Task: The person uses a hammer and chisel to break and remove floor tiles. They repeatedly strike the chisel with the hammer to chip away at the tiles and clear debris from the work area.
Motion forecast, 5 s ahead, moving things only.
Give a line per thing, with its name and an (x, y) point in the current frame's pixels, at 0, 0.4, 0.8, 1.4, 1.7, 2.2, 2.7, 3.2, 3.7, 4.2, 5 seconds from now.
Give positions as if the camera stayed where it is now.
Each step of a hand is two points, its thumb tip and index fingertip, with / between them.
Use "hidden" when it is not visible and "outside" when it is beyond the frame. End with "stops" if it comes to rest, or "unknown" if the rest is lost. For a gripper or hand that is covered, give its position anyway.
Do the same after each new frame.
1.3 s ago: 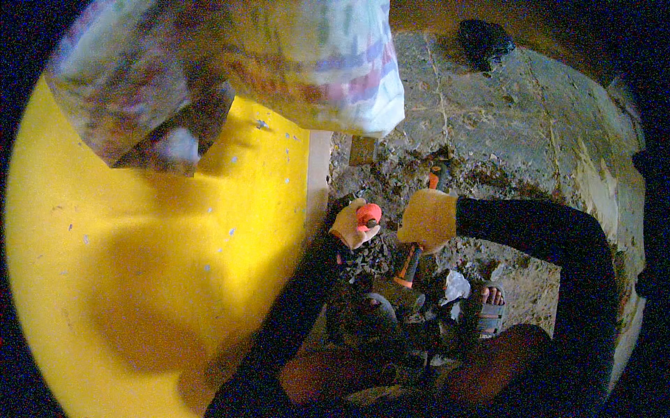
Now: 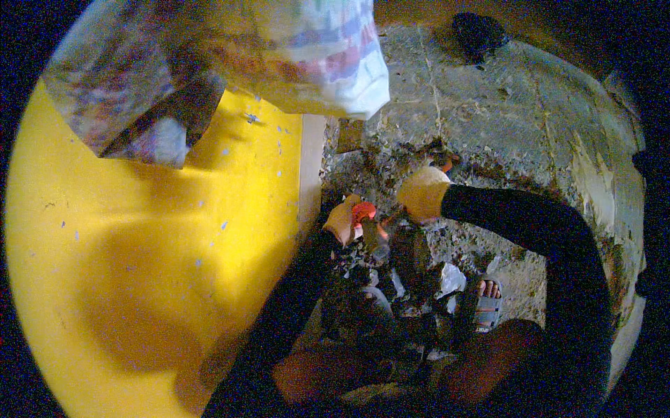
hammer with orange and black handle: (401, 210) (398, 211) (398, 207) (406, 261) (404, 239) (407, 254) (402, 211) (401, 218) (410, 252) (404, 231) (405, 245)
right hand: (419, 219)/(416, 214) (416, 218)/(414, 213) (415, 215)/(414, 210) (416, 245)/(412, 241) (411, 231)/(412, 223) (411, 235)/(414, 228) (410, 216)/(413, 212) (408, 222)/(410, 217) (413, 242)/(414, 238) (408, 224)/(412, 221) (413, 232)/(412, 228)

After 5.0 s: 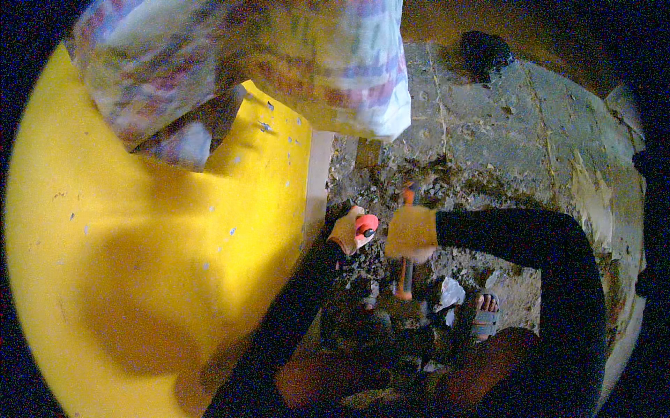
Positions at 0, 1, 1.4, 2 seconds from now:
hammer with orange and black handle: (406, 258) (410, 215) (406, 214) (412, 240)
right hand: (415, 245)/(414, 242) (415, 217)/(417, 214) (420, 222)/(419, 218) (424, 237)/(419, 231)

